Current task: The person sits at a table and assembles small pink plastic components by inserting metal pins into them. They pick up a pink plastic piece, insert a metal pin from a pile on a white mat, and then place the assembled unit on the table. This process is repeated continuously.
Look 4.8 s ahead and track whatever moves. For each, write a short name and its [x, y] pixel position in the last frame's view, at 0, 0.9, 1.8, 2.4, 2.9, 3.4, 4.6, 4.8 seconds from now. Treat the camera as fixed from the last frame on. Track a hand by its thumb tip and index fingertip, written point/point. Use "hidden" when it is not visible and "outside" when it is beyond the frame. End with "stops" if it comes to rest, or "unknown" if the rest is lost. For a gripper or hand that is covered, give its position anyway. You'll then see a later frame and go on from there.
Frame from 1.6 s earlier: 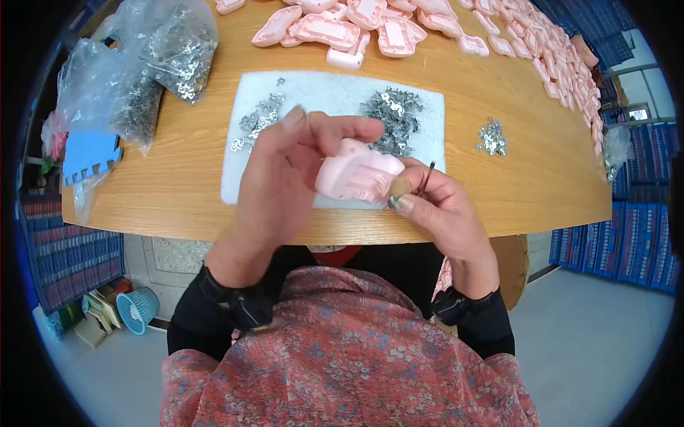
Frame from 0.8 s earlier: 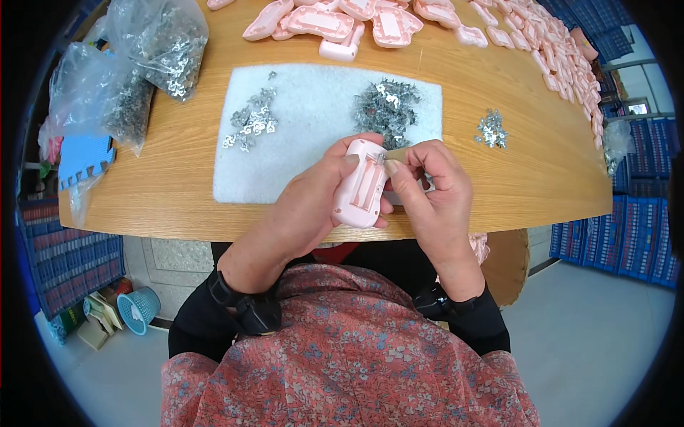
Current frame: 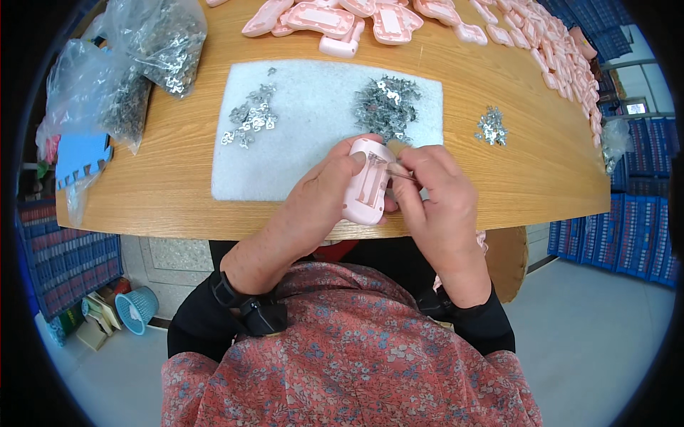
pink plastic shell: [368, 181] [374, 202] [343, 179] [335, 185] [340, 186] [385, 160] [253, 164] [254, 162]
small metal screwdriver: [403, 176] [437, 172] [443, 201] [421, 202] [374, 228] [430, 207] [276, 47] [277, 44]
metal spring battery contact: [377, 160] hidden hidden hidden hidden hidden [256, 190] [258, 186]
left hand: [355, 157]/[380, 142] [363, 175]/[383, 151] [353, 147]/[389, 148] [335, 146]/[381, 146] [340, 151]/[381, 151] [363, 154]/[367, 120] [223, 127]/[271, 113] [225, 127]/[273, 108]
right hand: [397, 180]/[400, 161] [403, 175]/[399, 155] [394, 197]/[404, 176] [387, 190]/[383, 167] [370, 207]/[373, 182] [392, 209]/[398, 175] [285, 70]/[292, 58] [288, 67]/[295, 57]

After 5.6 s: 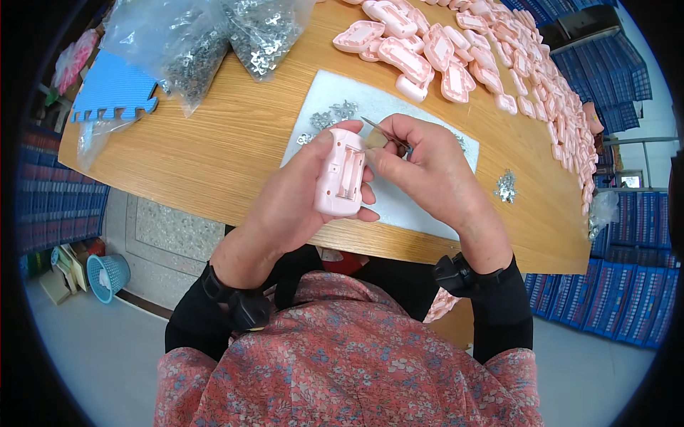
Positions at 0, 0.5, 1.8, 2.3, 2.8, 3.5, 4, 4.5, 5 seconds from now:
pink plastic shell: [341, 173] [351, 177] [374, 214] [370, 198] [392, 202] [386, 198] [374, 195] [357, 190] [398, 193]
small metal screwdriver: [385, 133] [393, 147] [441, 187] [508, 230] [495, 191] [471, 218] [479, 213] [410, 197] [461, 194]
metal spring battery contact: [345, 194] [356, 196] hidden hidden hidden hidden [375, 215] [358, 210] [397, 213]
small metal contact plate: [364, 149] [365, 156] [397, 199] hidden hidden hidden hidden hidden hidden
small metal contact plate: hidden hidden hidden hidden hidden [454, 208] [457, 208] [443, 202] [426, 196]
left hand: [326, 132]/[363, 130] [335, 140]/[369, 138] [386, 183]/[412, 199] [388, 176]/[398, 156] [399, 183]/[401, 155] [403, 186]/[397, 151] [361, 149]/[397, 154] [344, 138]/[392, 159] [429, 194]/[425, 169]
right hand: [372, 158]/[384, 158] [384, 163]/[387, 156] [406, 201]/[403, 186] [491, 220]/[494, 215] [491, 195]/[496, 190] [463, 218]/[466, 211] [461, 205]/[467, 198] [416, 202]/[420, 197] [433, 205]/[441, 202]

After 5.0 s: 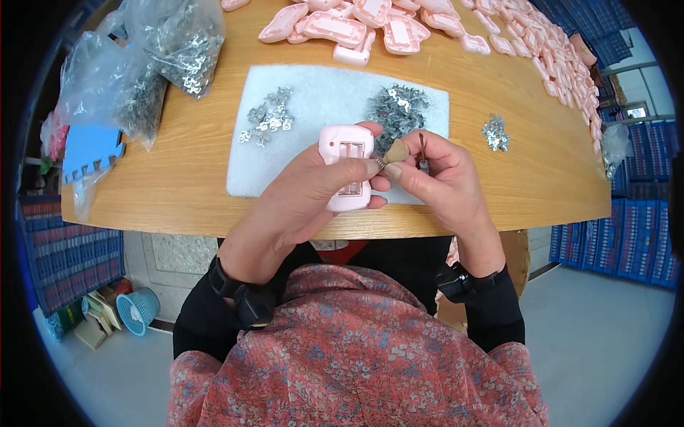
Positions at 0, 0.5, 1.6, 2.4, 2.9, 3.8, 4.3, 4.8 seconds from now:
pink plastic shell: [346, 168] [345, 158] [350, 198] [357, 206] [357, 211] [361, 219] stops
small metal screwdriver: [422, 152] [423, 148] [365, 161] [405, 167] [408, 187] [401, 181] [392, 174] [401, 173]
metal spring battery contact: [351, 190] [354, 180] hidden [357, 229] [356, 233] [360, 242] stops
small metal contact plate: [381, 163] [384, 156] hidden [369, 184] [369, 193] hidden hidden hidden
left hand: [375, 161]/[377, 134] [376, 150]/[370, 120] [340, 140]/[382, 170] [350, 149]/[382, 153] [354, 155]/[379, 155] [362, 160]/[386, 166] [356, 155]/[385, 164] [358, 155]/[391, 164]
right hand: [391, 172]/[401, 167] [394, 163]/[392, 157] [377, 174]/[379, 157] [379, 181]/[377, 174] [378, 189]/[373, 184] [376, 193]/[367, 187] [375, 188]/[365, 188] [381, 192]/[369, 181]

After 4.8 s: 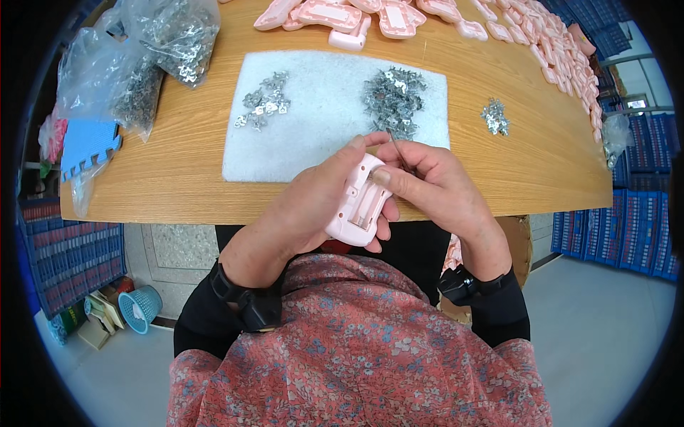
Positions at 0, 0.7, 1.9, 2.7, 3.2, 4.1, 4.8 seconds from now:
pink plastic shell: [359, 200] [359, 200] [350, 190] [368, 185] [384, 243] [447, 221] [497, 229]
small metal screwdriver: [400, 154] [401, 157] [425, 151] [472, 173] [464, 203] [498, 230] hidden
left hand: [355, 137]/[390, 146] [355, 138]/[388, 145] [361, 152]/[396, 166] [380, 160]/[424, 168] [397, 204]/[438, 203] [447, 201]/[450, 178] [422, 98]/[421, 86]
right hand: [379, 173]/[367, 162] [376, 174]/[368, 166] [384, 177]/[387, 159] [436, 181]/[434, 164] [422, 223]/[410, 204] [477, 240]/[465, 223] [501, 242]/[494, 228]

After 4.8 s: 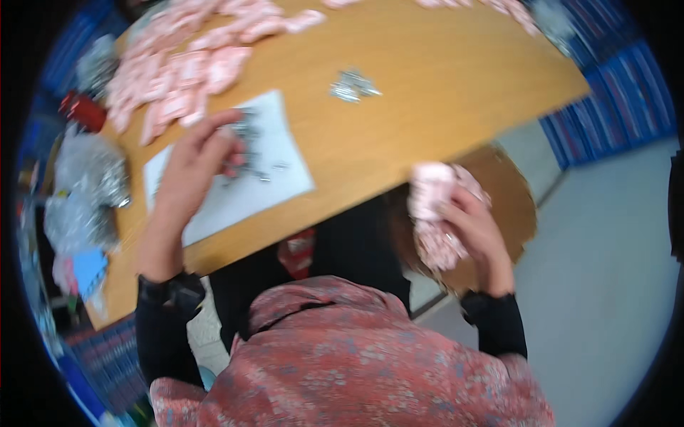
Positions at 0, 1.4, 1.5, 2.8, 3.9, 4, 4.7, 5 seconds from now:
pink plastic shell: [224, 69] [307, 197] [306, 203] [263, 187] [254, 198] [259, 201] [236, 162] [255, 187]
small metal screwdriver: hidden [347, 189] [347, 189] [279, 162] [244, 154] [254, 154] [230, 173] [249, 174]
metal spring battery contact: hidden hidden hidden [260, 175] [230, 181] [234, 173] [222, 204] [236, 206]
left hand: [230, 135]/[241, 120] [243, 187]/[261, 167] [249, 202]/[266, 180] [246, 194]/[247, 164] [206, 187]/[218, 163] [187, 181]/[220, 162] [149, 171]/[175, 133] [161, 174]/[193, 143]
right hand: [439, 202]/[431, 191] [343, 194]/[333, 180] [328, 205]/[319, 193] [267, 176]/[270, 165] [234, 183]/[242, 182] [238, 176]/[243, 172] [224, 206]/[230, 205] [241, 207]/[240, 202]

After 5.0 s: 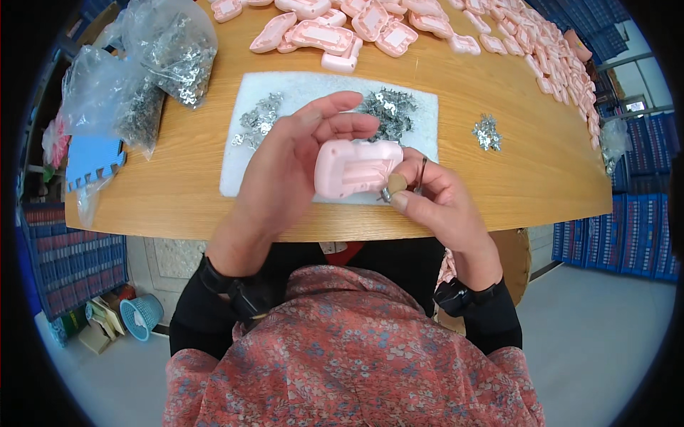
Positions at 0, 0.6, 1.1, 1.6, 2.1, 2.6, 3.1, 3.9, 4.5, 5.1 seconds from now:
pink plastic shell: [357, 169] [357, 184] [361, 188] [365, 192] [378, 207] [344, 183] [342, 183] [387, 191] [281, 188] [284, 162]
small metal screwdriver: [421, 175] [428, 177] [389, 165] [413, 156] [426, 158] [425, 167] [425, 174] [458, 184] [291, 83] [338, 126]
metal spring battery contact: [385, 195] [383, 164] [374, 165] [374, 172] hidden hidden hidden hidden [282, 211] [292, 182]
left hand: [311, 110]/[359, 99] [352, 147]/[383, 149] [354, 151]/[379, 155] [355, 154]/[384, 154] [366, 185]/[384, 161] [357, 153]/[387, 160] [352, 153]/[380, 158] [345, 159]/[366, 144] [265, 155]/[306, 148] [290, 141]/[303, 115]
right hand: [392, 201]/[392, 194] [395, 176]/[402, 170] [386, 177]/[395, 169] [387, 167]/[386, 161] [392, 177]/[394, 179] [390, 170]/[390, 156] [388, 178]/[387, 160] [420, 195]/[416, 177] [291, 91]/[293, 79] [317, 137]/[324, 129]

